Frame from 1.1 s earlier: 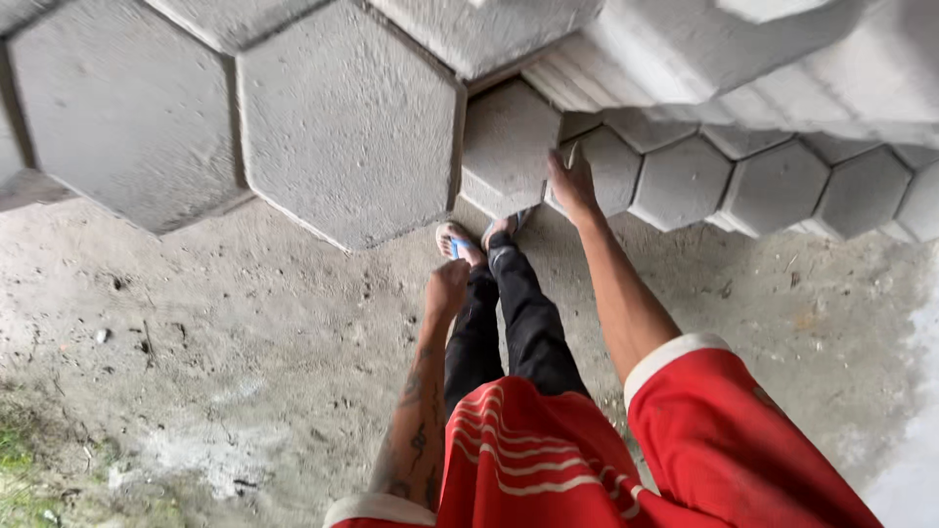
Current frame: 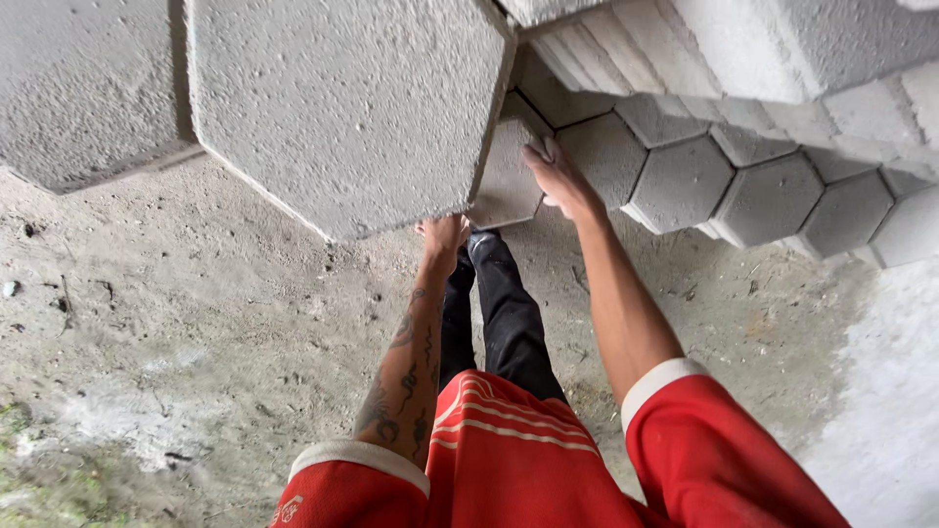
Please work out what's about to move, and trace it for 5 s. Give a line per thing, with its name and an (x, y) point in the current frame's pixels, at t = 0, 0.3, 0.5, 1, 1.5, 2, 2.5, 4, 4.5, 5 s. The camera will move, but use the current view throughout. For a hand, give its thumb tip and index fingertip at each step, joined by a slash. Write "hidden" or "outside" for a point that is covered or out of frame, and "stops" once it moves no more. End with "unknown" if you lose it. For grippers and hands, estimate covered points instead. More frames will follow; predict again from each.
gray hexagonal concrete paver: (500, 173) (501, 186) (503, 234) hidden hidden hidden hidden hidden hidden hidden
gray hexagonal concrete paver: (345, 91) (345, 91) (345, 91) (345, 91) (345, 91) (345, 91) (345, 91) (341, 83) (281, 95) (371, 200)
left hand: (462, 233)/(455, 230) (469, 227)/(465, 237) (454, 246)/(440, 220) unknown
right hand: (525, 147)/(537, 143) (525, 160)/(543, 152) (551, 232)/(565, 209) outside unknown

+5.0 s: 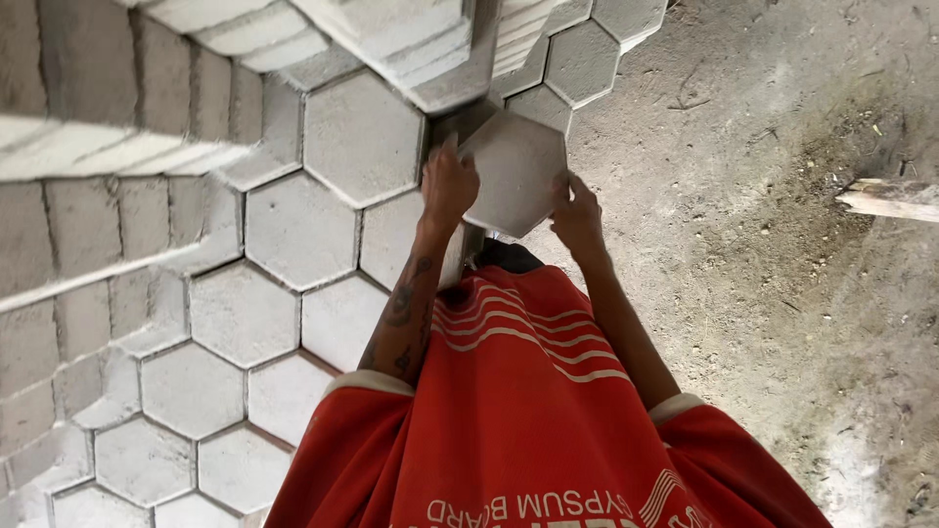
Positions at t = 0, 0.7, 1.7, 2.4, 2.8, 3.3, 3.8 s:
gray hexagonal concrete paver: (512, 173) (516, 174) (304, 140) (295, 101) (304, 108) (310, 117) (310, 117)
gray hexagonal concrete paver: (458, 125) (458, 125) (458, 125) (458, 125) (458, 125) (453, 163) (499, 171)
left hand: (467, 158)/(455, 139) (483, 155)/(465, 149) (248, 157)/(239, 162) (266, 156)/(267, 153) (265, 159)/(266, 151) (362, 204)/(329, 180) (456, 175)/(463, 157)
right hand: (554, 180)/(561, 172) (567, 179)/(574, 169) (346, 127)/(380, 113) (349, 112)/(355, 110) (365, 113)/(373, 105) (481, 113)/(470, 101) (537, 157)/(543, 158)

